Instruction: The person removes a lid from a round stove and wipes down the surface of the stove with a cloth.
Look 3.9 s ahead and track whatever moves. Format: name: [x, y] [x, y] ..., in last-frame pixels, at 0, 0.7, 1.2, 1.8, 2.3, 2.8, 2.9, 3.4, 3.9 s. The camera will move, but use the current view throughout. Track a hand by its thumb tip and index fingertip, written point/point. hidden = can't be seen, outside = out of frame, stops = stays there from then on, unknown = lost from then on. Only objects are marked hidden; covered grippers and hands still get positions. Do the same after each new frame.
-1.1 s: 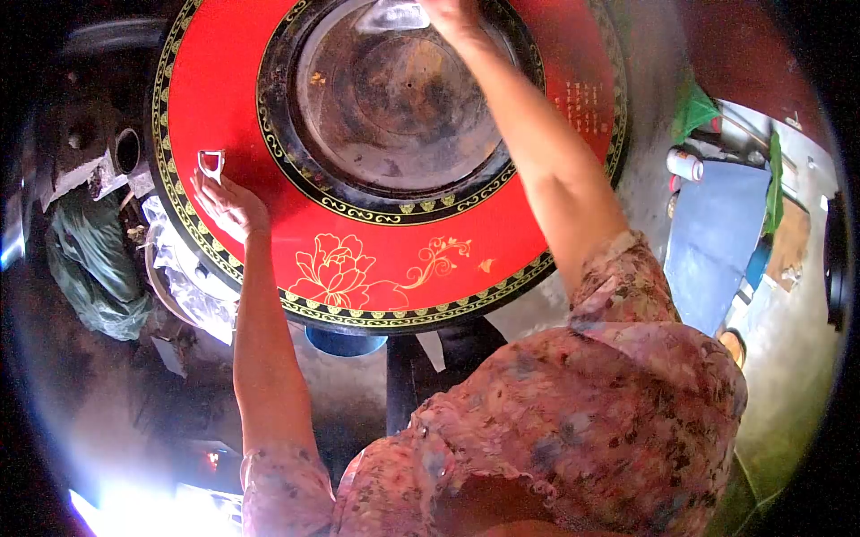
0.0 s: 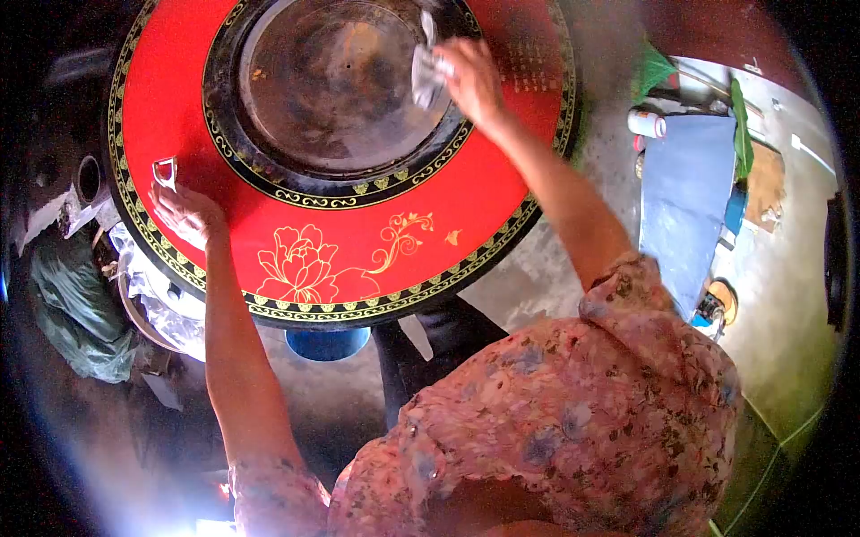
gray-white cleaning cloth: [429, 67] [357, 30] [354, 89] outside [309, 144] outside outside [440, 21] [366, 185]
right hand: [445, 73]/[435, 55] [358, 44]/[376, 16] [365, 69]/[338, 71] outside [322, 166]/[318, 165] outside outside [456, 22]/[463, 13] [362, 197]/[372, 188]

